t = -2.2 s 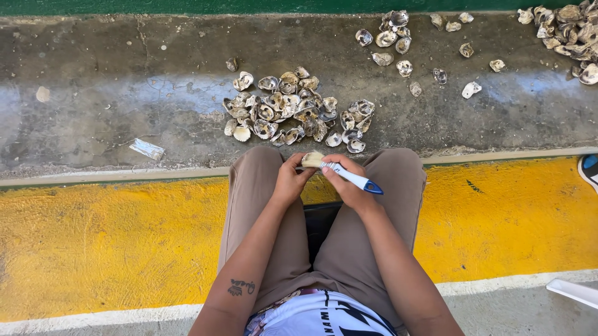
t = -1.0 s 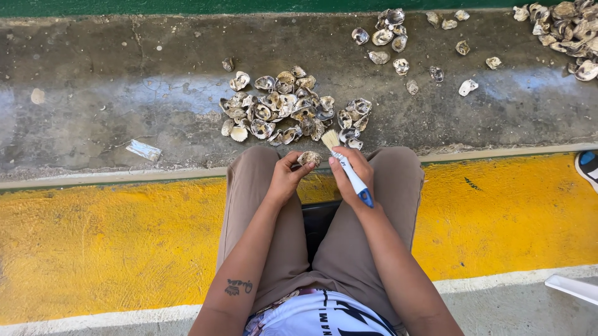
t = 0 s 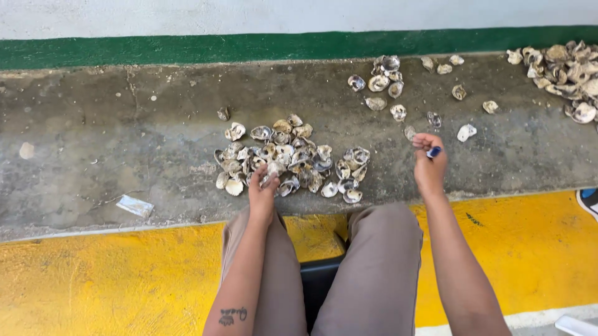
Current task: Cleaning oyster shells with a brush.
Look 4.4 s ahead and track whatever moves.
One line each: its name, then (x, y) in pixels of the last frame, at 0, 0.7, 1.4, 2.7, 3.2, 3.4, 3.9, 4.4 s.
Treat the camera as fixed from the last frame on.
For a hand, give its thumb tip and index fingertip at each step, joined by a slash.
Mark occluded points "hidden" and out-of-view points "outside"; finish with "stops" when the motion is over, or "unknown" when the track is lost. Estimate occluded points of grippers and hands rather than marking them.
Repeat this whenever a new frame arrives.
white paintbrush with blue tip: (430, 150) (386, 124) (325, 192) (341, 205) (344, 200) (363, 190) (350, 199) (351, 201)
gray oyster shell with dark mottled interior: (376, 104) (349, 133) (317, 170) (302, 183) (310, 172) (315, 172) (310, 170) (309, 168)
left hand: (277, 180)/(266, 165) (281, 190)/(275, 178) (301, 175)/(309, 167) (313, 188)/(311, 179) (307, 181)/(309, 172) (303, 179)/(308, 171) (295, 175)/(299, 163) (295, 174)/(303, 164)
right hand: (420, 151)/(420, 137) (368, 123)/(383, 106) (319, 193)/(310, 169) (328, 205)/(325, 195) (334, 200)/(330, 190) (353, 183)/(353, 174) (340, 197)/(341, 186) (341, 197)/(342, 187)

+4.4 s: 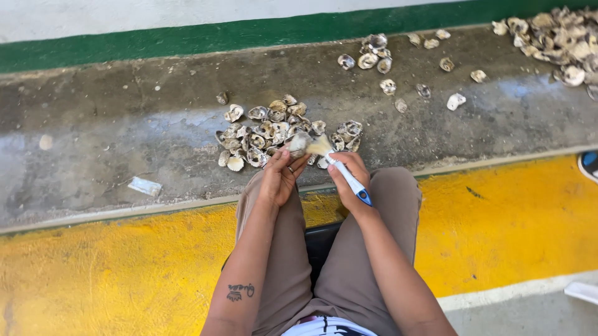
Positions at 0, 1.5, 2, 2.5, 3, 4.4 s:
white paintbrush with blue tip: (341, 170) (346, 167) (356, 159) (349, 166) (337, 168) (325, 174)
gray oyster shell with dark mottled interior: (299, 144) (307, 153) (305, 147) (305, 151) stops
left hand: (286, 151)/(294, 141) (304, 163)/(301, 151) (301, 161)/(297, 153) (303, 160)/(292, 139) (304, 163)/(302, 145) (304, 166)/(299, 145)
right hand: (330, 166)/(331, 157) (336, 162)/(336, 154) (349, 149)/(345, 144) (339, 158)/(335, 150) (326, 163)/(323, 157) (316, 171)/(315, 160)

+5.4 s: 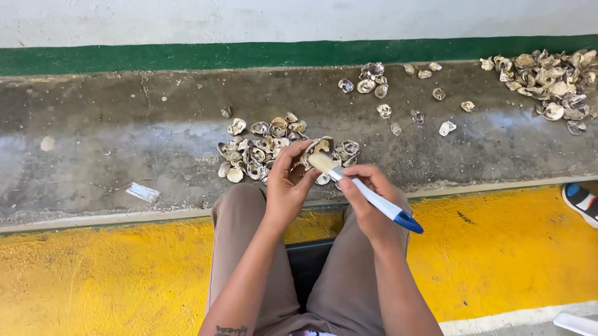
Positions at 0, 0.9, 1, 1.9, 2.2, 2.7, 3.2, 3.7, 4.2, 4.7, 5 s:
white paintbrush with blue tip: (363, 190) (356, 192) (361, 185) (362, 206) (368, 210) (340, 208) (334, 213) (369, 197) (374, 194) (374, 204) (389, 217)
gray oyster shell with dark mottled interior: (319, 152) (317, 157) (314, 156) (323, 166) (323, 166) (325, 160) (316, 159) (322, 164) (320, 165) (321, 163) (315, 162)
left hand: (320, 170)/(311, 144) (314, 172)/(313, 148) (313, 172)/(311, 147) (311, 157)/(322, 142) (311, 157)/(319, 143) (310, 156)/(317, 139) (302, 159)/(307, 143) (308, 159)/(316, 141) (305, 159)/(317, 142) (305, 159)/(317, 139) (298, 157)/(309, 137)
right hand: (344, 180)/(348, 173) (336, 186)/(341, 179) (344, 173)/(348, 167) (338, 194)/(340, 186) (347, 195)/(353, 188) (324, 195)/(325, 188) (325, 201)/(317, 194) (345, 183)/(345, 178) (348, 177)/(349, 172) (346, 185)/(351, 178) (354, 195)/(355, 194)

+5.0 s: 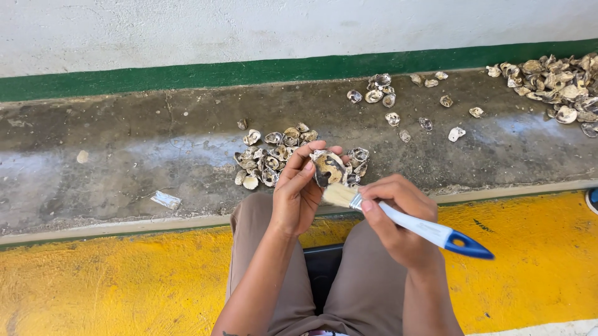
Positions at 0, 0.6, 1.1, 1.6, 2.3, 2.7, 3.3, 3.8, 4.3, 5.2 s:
white paintbrush with blue tip: (402, 219) (393, 219) (379, 217) (371, 231) (377, 223) (376, 220) (378, 224) (355, 229) (358, 223) (371, 226)
left hand: (311, 163)/(321, 144) (312, 162)/(320, 145) (309, 163)/(312, 142) (304, 160)/(307, 140) (311, 164)/(313, 146) (313, 168)/(315, 149) (314, 171)/(314, 152) (304, 171)/(303, 151) (308, 171)/(312, 151) (314, 170)/(315, 152)
right hand: (367, 198)/(367, 197) (359, 198)/(363, 191) (353, 199)/(354, 187) (357, 215)/(350, 202) (356, 201)/(353, 195) (358, 195)/(355, 190) (357, 202)/(355, 196) (335, 211)/(329, 204) (336, 205)/(332, 198) (347, 203)/(346, 195)

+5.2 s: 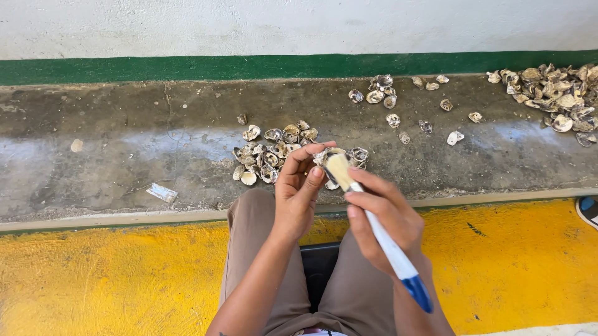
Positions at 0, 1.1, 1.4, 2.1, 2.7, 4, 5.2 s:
white paintbrush with blue tip: (376, 226) (365, 220) (368, 215) (376, 221) (369, 225) (377, 209) (369, 221)
gray oyster shell with dark mottled interior: (333, 164) (328, 163) (318, 158) (322, 160) (333, 163) stops
left hand: (319, 168)/(320, 149) (319, 170)/(318, 149) (306, 165)/(304, 146) (307, 162)/(309, 143) (320, 167)/(322, 145) (315, 165)/(314, 149) (316, 167)/(307, 141)
right hand: (352, 202)/(351, 194) (340, 205)/(341, 191) (353, 199)/(346, 187) (353, 200)/(351, 195) (342, 209)/(342, 201) (361, 184)/(359, 178) (350, 195)/(346, 188)

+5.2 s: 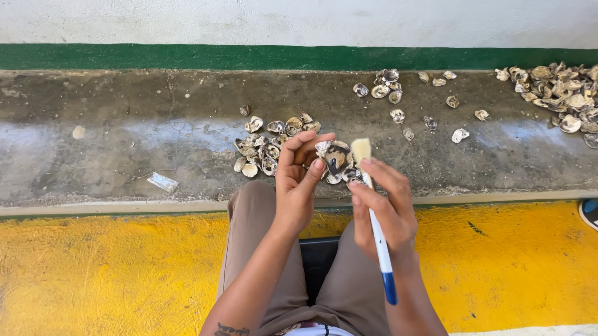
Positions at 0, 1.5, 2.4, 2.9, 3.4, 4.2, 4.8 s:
gray oyster shell with dark mottled interior: (335, 158) (329, 156) (329, 156) (328, 160) (329, 165) (335, 171) (331, 168)

